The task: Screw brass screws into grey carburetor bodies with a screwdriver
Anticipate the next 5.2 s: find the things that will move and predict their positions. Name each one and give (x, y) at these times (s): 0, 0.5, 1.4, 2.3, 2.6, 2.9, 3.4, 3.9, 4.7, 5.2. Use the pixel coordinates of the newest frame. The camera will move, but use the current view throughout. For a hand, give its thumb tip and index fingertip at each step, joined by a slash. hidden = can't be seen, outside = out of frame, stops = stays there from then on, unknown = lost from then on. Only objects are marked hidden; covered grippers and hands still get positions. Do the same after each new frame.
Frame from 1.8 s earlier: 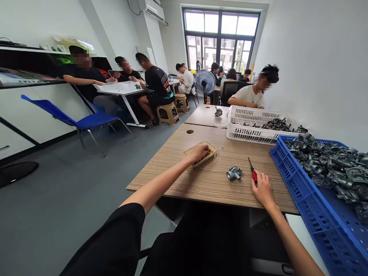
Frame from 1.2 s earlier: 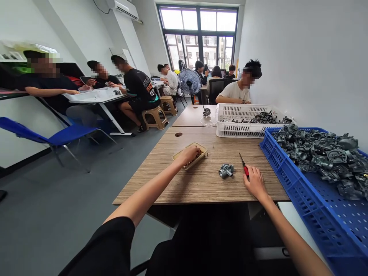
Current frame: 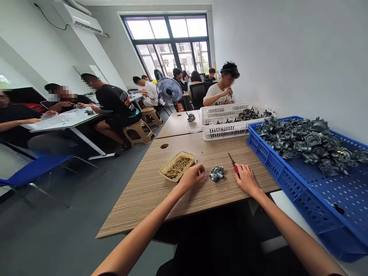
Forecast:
red-handled screwdriver: (235, 166) (235, 166) (235, 166) (242, 163) (246, 156) (246, 164) (242, 168) (242, 168) (238, 167) (237, 166)
left hand: (203, 172)/(204, 173) (218, 170)/(219, 170) (217, 170)/(219, 171) (225, 176)/(223, 165) (224, 176)/(222, 164) (225, 177)/(222, 164) (225, 176)/(222, 164) (225, 176)/(222, 164) (222, 173)/(216, 160) (221, 173)/(216, 160)
right hand: (236, 172)/(234, 165) (236, 172)/(234, 164) (236, 172)/(234, 164) (244, 164)/(241, 164) (246, 157)/(245, 157) (246, 165)/(245, 165) (243, 169)/(242, 169) (243, 168)/(242, 170) (240, 167)/(244, 171) (240, 168)/(242, 166)

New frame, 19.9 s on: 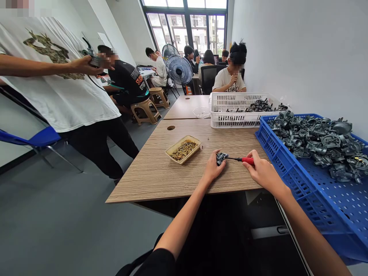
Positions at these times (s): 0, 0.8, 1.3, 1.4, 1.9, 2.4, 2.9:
red-handled screwdriver: (243, 159) (243, 159) (243, 160) (243, 160) (243, 159) (243, 159) (253, 155)
right hand: (245, 162)/(248, 160) (246, 163)/(248, 160) (246, 164)/(247, 160) (246, 164)/(247, 160) (246, 163)/(248, 161) (246, 163)/(248, 161) (254, 157)/(255, 154)

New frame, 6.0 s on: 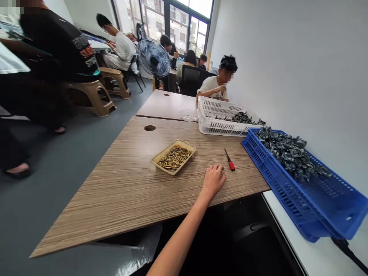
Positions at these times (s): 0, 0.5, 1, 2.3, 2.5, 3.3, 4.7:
left hand: (223, 173)/(224, 171) (222, 173)/(223, 171) (222, 172)/(222, 171) (224, 167)/(212, 156) (224, 169)/(215, 158) (184, 152)/(187, 152) (185, 157)/(186, 157)

